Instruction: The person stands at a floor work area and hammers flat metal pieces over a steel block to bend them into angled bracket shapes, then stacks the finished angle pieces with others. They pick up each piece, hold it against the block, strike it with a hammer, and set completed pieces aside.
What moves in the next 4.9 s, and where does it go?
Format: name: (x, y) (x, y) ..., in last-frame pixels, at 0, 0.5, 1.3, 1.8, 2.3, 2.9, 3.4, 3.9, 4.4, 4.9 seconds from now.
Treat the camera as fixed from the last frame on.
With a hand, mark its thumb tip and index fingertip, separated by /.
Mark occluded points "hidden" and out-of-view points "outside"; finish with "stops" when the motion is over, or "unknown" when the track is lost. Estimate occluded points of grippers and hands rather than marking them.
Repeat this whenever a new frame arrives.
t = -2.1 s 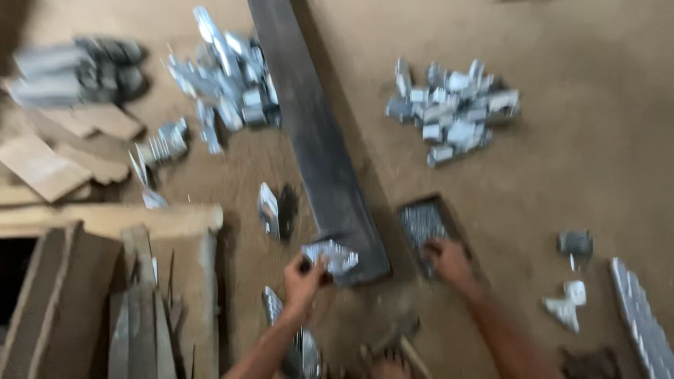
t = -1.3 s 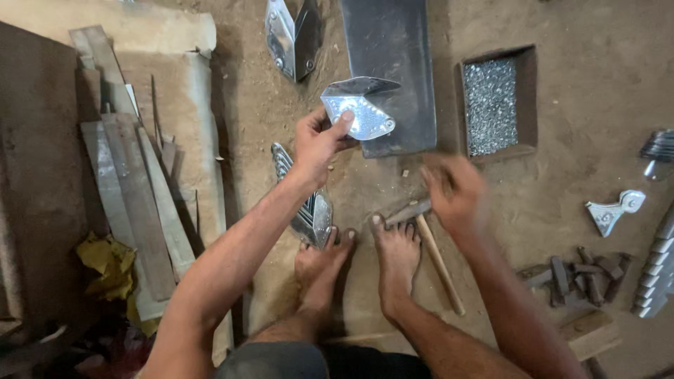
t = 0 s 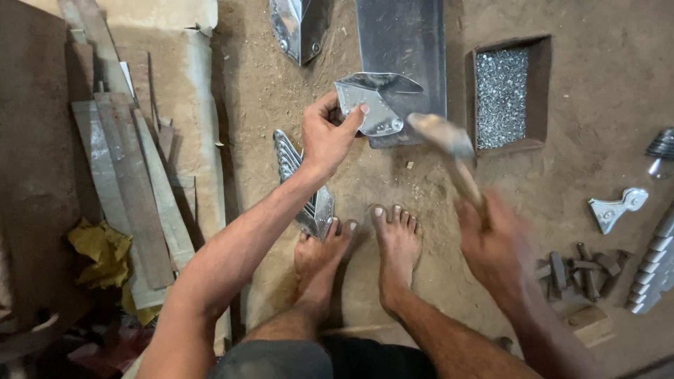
wooden-handled hammer: (459, 171) (522, 230) (425, 233) (425, 233) (420, 223) (464, 169) (431, 146) (459, 171) (420, 138) (429, 230)
shiny metal corner bracket: (375, 100) (374, 97) (377, 92) (365, 81) (381, 91) (383, 92) (378, 90) (375, 91) (373, 89) (333, 145)
left hand: (363, 106)/(363, 106) (363, 105)/(362, 103) (365, 101)/(357, 92) (355, 86)/(354, 87) (365, 100)/(362, 100) (367, 101)/(357, 106) (363, 102)/(354, 108) (362, 100)/(351, 110) (363, 99)/(353, 107) (335, 138)/(320, 139)
right hand: (459, 200)/(470, 203) (437, 186)/(443, 190) (430, 190)/(434, 187) (431, 154)/(431, 146) (425, 249)/(433, 237) (458, 208)/(463, 205) (445, 191)/(455, 189) (450, 197)/(463, 200) (424, 173)/(439, 184) (458, 231)/(456, 224)

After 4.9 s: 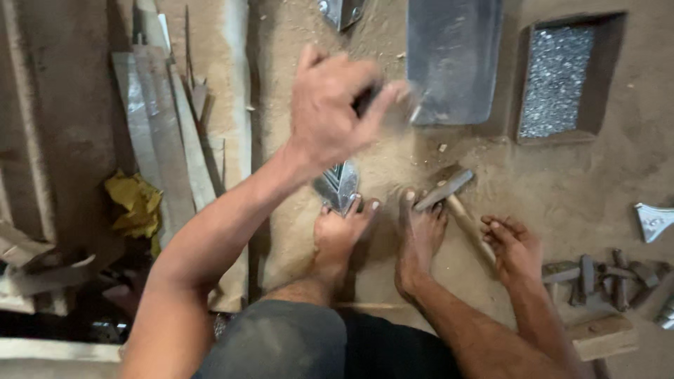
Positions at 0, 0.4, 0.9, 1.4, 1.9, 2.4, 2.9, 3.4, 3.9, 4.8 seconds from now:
wooden-handled hammer: (463, 216) (463, 216) (463, 216) (461, 212) (503, 186) (488, 144) (513, 179) (519, 184) (477, 212) (472, 225)
shiny metal corner bracket: (392, 103) (341, 187) stops
shiny metal corner bracket: (341, 13) (341, 13) outside outside (463, 61) (467, 67) (466, 68) (465, 69) (462, 73) (413, 54)
left hand: (388, 101)/(370, 101) (361, 96)/(343, 66) (342, 1)/outside (405, 6)/outside (433, 73)/(426, 62) (431, 85)/(438, 60) (433, 79)/(439, 60) (435, 72)/(439, 54) (433, 66)/(437, 47) (406, 53)/(404, 50)
right hand: (494, 222)/(493, 216) (466, 206)/(466, 201) (440, 108)/(451, 87) (461, 236)/(476, 217) (499, 225)/(502, 219) (487, 189)/(502, 196) (499, 198)/(513, 192) (490, 212)/(512, 202) (472, 227)/(483, 230) (463, 115)/(468, 106)

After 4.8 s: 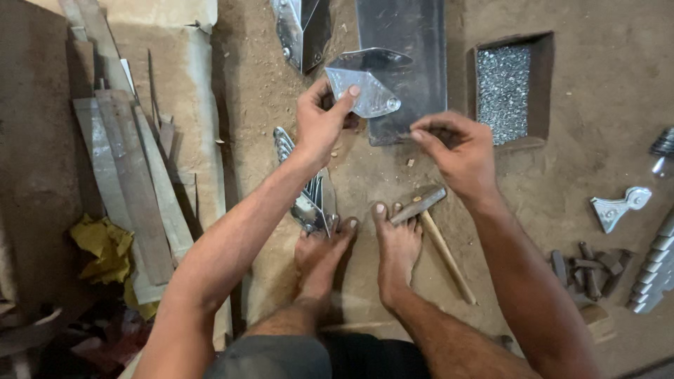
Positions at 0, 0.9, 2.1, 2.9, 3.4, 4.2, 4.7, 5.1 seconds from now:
wooden-handled hammer: (436, 236) (452, 217) (603, 277) (434, 232) (434, 232) (457, 184) (451, 167) (588, 267)
shiny metal corner bracket: (365, 84) (380, 98) (378, 93) (389, 83) (374, 77) (376, 108) (374, 108) (378, 100)
left hand: (358, 85)/(357, 82) (368, 99)/(365, 95) (369, 95)/(363, 93) (380, 96)/(370, 88) (367, 85)/(363, 97) (364, 114)/(352, 119) (363, 114)/(350, 121) (367, 107)/(358, 116)
right hand: (415, 136)/(418, 127) (459, 253)/(472, 235) (485, 213)/(502, 202) (448, 204)/(451, 199) (421, 168)/(426, 156) (452, 205)/(461, 202) (453, 203)/(462, 203) (518, 260)/(502, 229)

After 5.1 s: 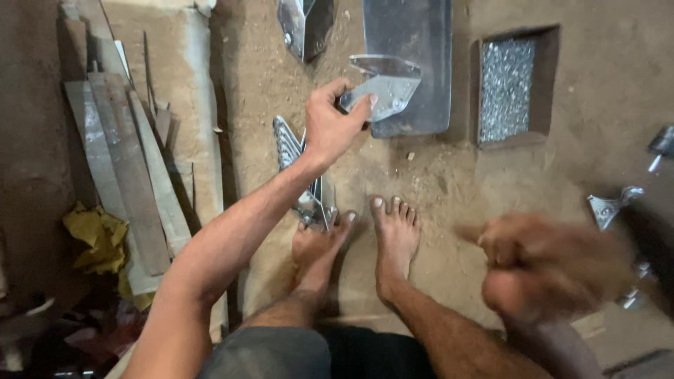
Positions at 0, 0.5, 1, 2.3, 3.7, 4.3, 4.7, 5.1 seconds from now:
wooden-handled hammer: (600, 258) (431, 222) (431, 233) (431, 233) (505, 202) (440, 213) (440, 235) (440, 235)
shiny metal corner bracket: (383, 87) (383, 76) (323, 204) (321, 213) stops
shiny metal corner bracket: (305, 27) (305, 27) (305, 27) (425, 41) (425, 85) (419, 88) (395, 95) (374, 73)
left hand: (369, 97)/(360, 106) (378, 112)/(364, 91) (338, 176)/(317, 167) (402, 48)/(395, 25) (391, 97)/(398, 71) (389, 85)/(395, 56) (383, 97)/(378, 99) (367, 71)/(366, 77)
right hand: (522, 253)/(506, 221) (444, 235)/(451, 225) (485, 135)/(494, 113) (438, 199)/(448, 193) (475, 217)/(485, 215) (443, 237)/(457, 239) (475, 213)/(477, 206) (421, 124)/(428, 108)

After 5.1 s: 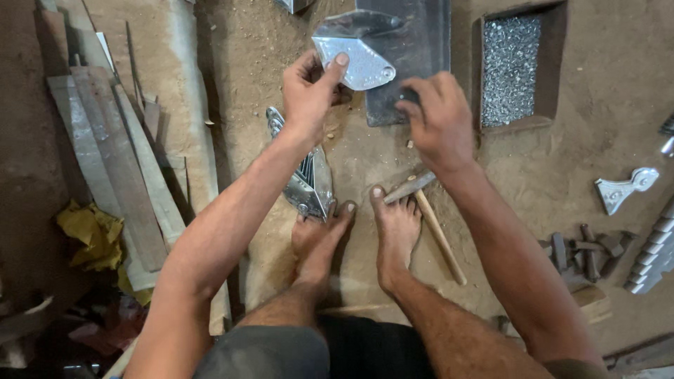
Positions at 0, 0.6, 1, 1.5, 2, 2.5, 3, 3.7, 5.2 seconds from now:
wooden-handled hammer: (430, 216) (446, 205) (453, 141) (485, 166) (448, 129) (431, 215) (431, 215) (465, 186) (453, 182)
shiny metal corner bracket: (356, 53) (380, 74) (380, 71) (379, 69) (382, 68) (388, 71) (379, 51) (387, 74) (383, 77)
left hand: (349, 51)/(350, 57) (366, 74)/(363, 76) (367, 76)/(363, 80) (367, 73)/(364, 76) (369, 69)/(361, 78) (363, 57)/(347, 12) (365, 52)/(362, 59) (371, 82)/(362, 86) (371, 86)/(360, 75)
right hand: (406, 103)/(411, 86) (454, 238)/(465, 223) (461, 185)/(469, 188) (479, 185)/(494, 184) (450, 178)/(459, 179) (467, 202)/(466, 196) (392, 108)/(403, 88) (463, 225)/(481, 205) (446, 202)/(460, 208)

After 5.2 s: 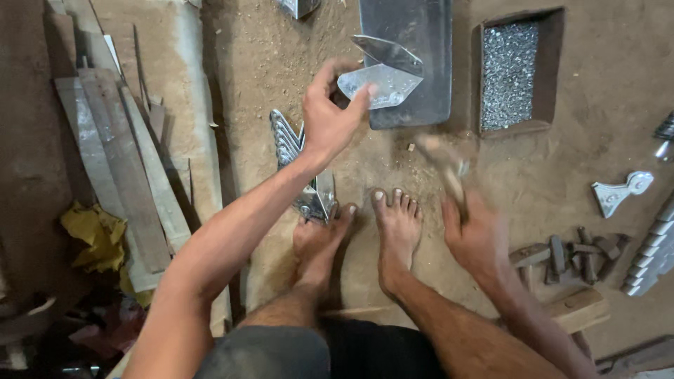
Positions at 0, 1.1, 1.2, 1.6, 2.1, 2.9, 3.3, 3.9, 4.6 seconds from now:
wooden-handled hammer: (451, 181) (426, 213) (426, 213) (426, 213) (426, 213) (424, 205) (448, 201) (442, 143) (464, 160)
shiny metal corner bracket: (383, 76) (310, 200) stops
shiny metal corner bracket: (299, 8) outside outside (288, 30) (297, 41) (374, 24) (410, 57) (409, 66) (403, 53)
left hand: (372, 86)/(361, 76) (291, 2)/outside unknown
right hand: (444, 201)/(458, 207) (410, 131)/(411, 121) (399, 111)/(402, 97) (405, 122)/(414, 101) (404, 117)/(413, 98) (422, 221)/(436, 205) (452, 237)/(462, 221) (450, 184)/(461, 187) (462, 199)/(466, 209)

